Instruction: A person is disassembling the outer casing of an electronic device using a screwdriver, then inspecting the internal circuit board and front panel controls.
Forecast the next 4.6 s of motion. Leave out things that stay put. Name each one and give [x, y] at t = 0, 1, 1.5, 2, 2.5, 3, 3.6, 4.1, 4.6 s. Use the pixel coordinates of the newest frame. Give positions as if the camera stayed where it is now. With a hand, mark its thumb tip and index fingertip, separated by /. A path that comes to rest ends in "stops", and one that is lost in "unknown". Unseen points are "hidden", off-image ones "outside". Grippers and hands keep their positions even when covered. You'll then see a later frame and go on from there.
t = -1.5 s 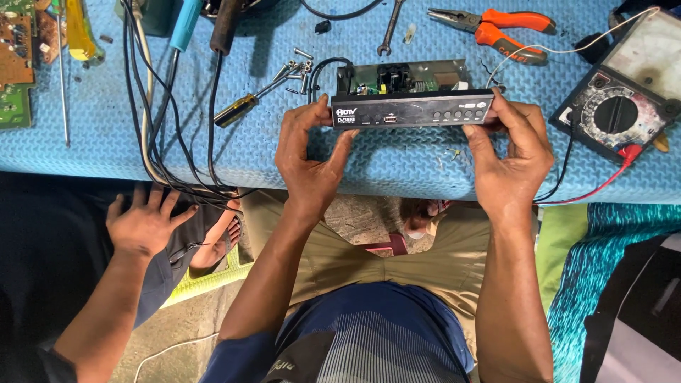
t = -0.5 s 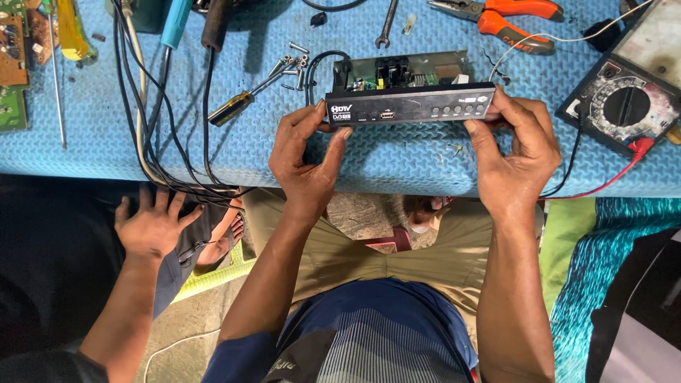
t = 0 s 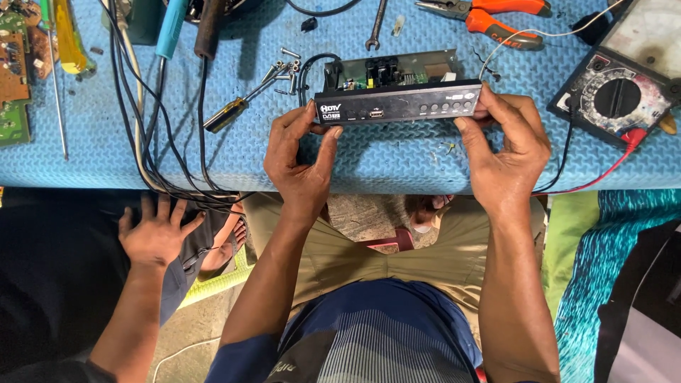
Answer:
left hand: [336, 131]/[313, 109] [330, 126]/[309, 104] [327, 131]/[306, 107] [192, 224]/[179, 191] [130, 206]/[152, 184] [128, 220]/[144, 199] [141, 226]/[148, 215] [148, 228]/[155, 213] [148, 231]/[151, 216]
right hand: [463, 115]/[483, 87] [462, 115]/[483, 86] [463, 113]/[475, 95] stops

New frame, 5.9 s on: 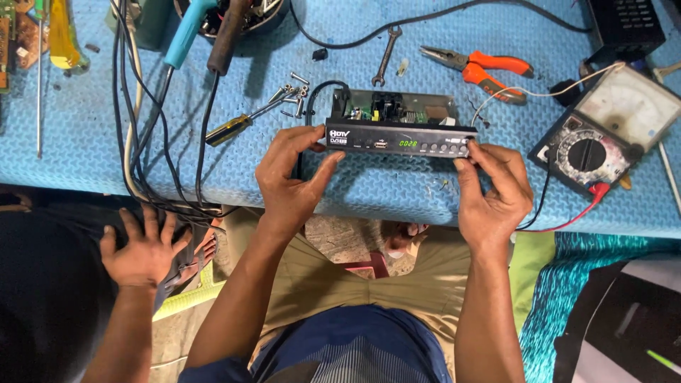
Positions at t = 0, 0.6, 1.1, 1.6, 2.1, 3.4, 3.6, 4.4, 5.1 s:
left hand: [342, 153]/[321, 131] [334, 151]/[321, 129] [335, 152]/[324, 130] [335, 156]/[325, 140] [336, 159]/[328, 145] [335, 157]/[327, 144] [337, 160]/[327, 150] [337, 165]/[330, 165] [336, 168]/[328, 163]
right hand: [459, 156]/[473, 142] [458, 157]/[473, 144] [460, 158]/[475, 145] [463, 160]/[477, 152] [462, 159]/[480, 145] [460, 159]/[475, 152] [462, 160]/[475, 153] [476, 161]/[469, 162] [478, 159]/[470, 155]

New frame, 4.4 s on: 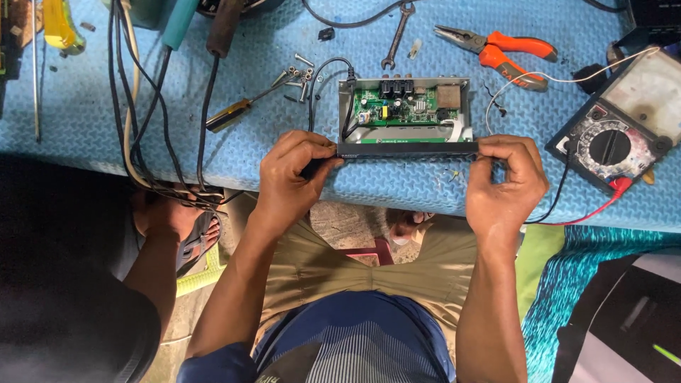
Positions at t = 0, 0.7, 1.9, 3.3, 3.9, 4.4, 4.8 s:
left hand: [341, 156]/[334, 156] [340, 158]/[332, 154] [342, 158]/[334, 155] [343, 155]/[336, 153] [334, 151]/[336, 139] [334, 155]/[336, 135] [335, 156]/[340, 140]
right hand: [488, 152]/[481, 153] [491, 150]/[483, 146] [492, 149]/[483, 146] [489, 149]/[482, 146] [484, 145]/[493, 129] [484, 150]/[498, 130] [482, 154]/[485, 157]

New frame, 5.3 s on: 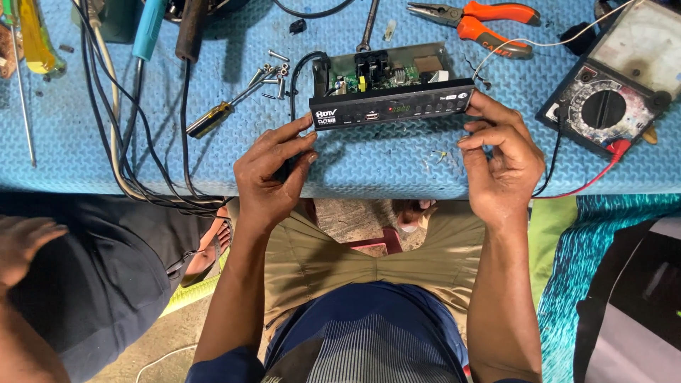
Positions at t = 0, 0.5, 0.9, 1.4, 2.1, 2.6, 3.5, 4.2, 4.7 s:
left hand: [314, 148]/[317, 137] [314, 148]/[319, 140] [312, 149]/[317, 143] [313, 149]/[318, 145] [312, 150]/[319, 146] [313, 150]/[318, 145] [317, 147]/[313, 153] stops

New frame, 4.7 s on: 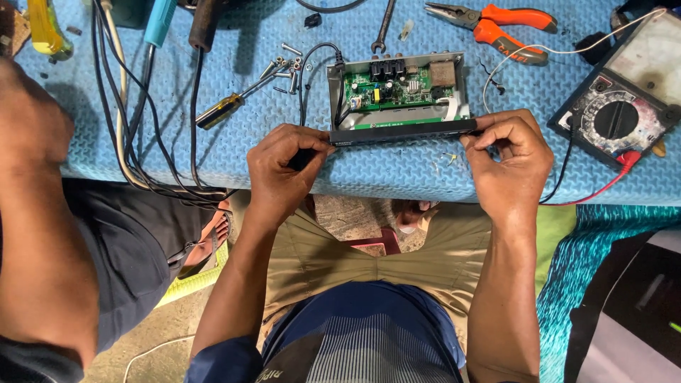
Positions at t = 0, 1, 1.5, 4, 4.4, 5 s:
black power cord with plug: [301, 106] [301, 106] [301, 106] hidden [290, 157] [299, 189]
left hand: [329, 144]/[327, 150] [310, 154]/[306, 148] [79, 8]/[48, 6] unknown
right hand: [467, 135]/[483, 148] [465, 137]/[478, 148] [466, 135]/[479, 146] [467, 129]/[481, 143] [470, 128]/[478, 141] [527, 152]/[525, 167]

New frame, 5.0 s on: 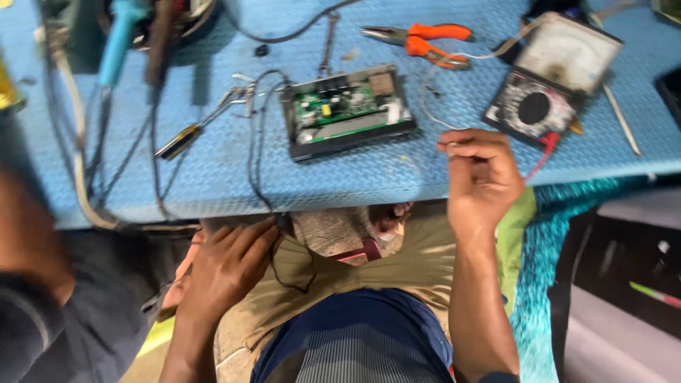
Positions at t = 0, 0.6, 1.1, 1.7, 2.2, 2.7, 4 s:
open black set-top box: [347, 113] [347, 113] [347, 113] [337, 117] [337, 112] [359, 120] [359, 120]
blue-handled screwdriver: [634, 149] [634, 149] [621, 102] [578, 69] [545, 42] [444, 48] [433, 42]
left hand: [278, 241]/[275, 232] [259, 271]/[252, 262] [306, 177]/[333, 160] [322, 162]/[360, 143] [348, 154]/[354, 140] [413, 70]/[415, 31] [459, 53]/[455, 34]
right hand: [457, 144]/[457, 156] [631, 114]/[652, 94] [662, 113]/[650, 99] [665, 141]/[662, 134] [452, 91]/[462, 79] [408, 84]/[416, 84] [414, 91]/[412, 76]

